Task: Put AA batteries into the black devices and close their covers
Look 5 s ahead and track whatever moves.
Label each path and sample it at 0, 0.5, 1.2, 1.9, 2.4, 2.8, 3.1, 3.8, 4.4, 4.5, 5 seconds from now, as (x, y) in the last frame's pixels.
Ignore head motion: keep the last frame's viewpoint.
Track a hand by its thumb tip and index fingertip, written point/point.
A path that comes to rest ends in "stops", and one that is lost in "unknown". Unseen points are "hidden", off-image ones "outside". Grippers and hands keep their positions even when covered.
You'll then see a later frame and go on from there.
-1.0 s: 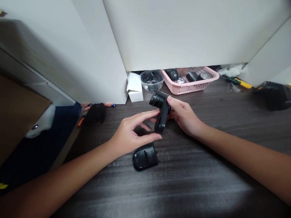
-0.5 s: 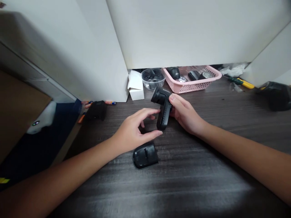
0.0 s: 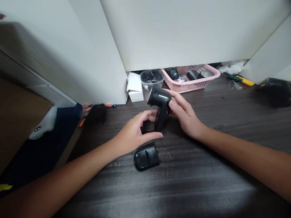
black handheld lint remover: (161, 105) (161, 105) (153, 116) (155, 111) (157, 111) (153, 118) (154, 119) (148, 116) (146, 109) stops
orange AA battery: hidden hidden hidden hidden hidden hidden hidden (147, 135) (149, 130) (149, 129) (150, 125)
left hand: (163, 135)/(159, 113) (162, 136)/(158, 112) (157, 128)/(151, 115) (159, 131)/(152, 111) (158, 128)/(151, 105) (156, 125)/(150, 108) (154, 121)/(150, 110) (154, 126)/(159, 130) (145, 116)/(150, 122) (143, 114)/(150, 122) (144, 109)/(158, 114)
right hand: (170, 103)/(163, 92) (163, 114)/(158, 106) (162, 118)/(156, 96) (158, 124)/(156, 104) (156, 128)/(157, 103) (159, 126)/(153, 106) (162, 122)/(153, 111) (162, 117)/(158, 99) (163, 112)/(161, 98) (163, 112)/(160, 99) (155, 129)/(146, 121)

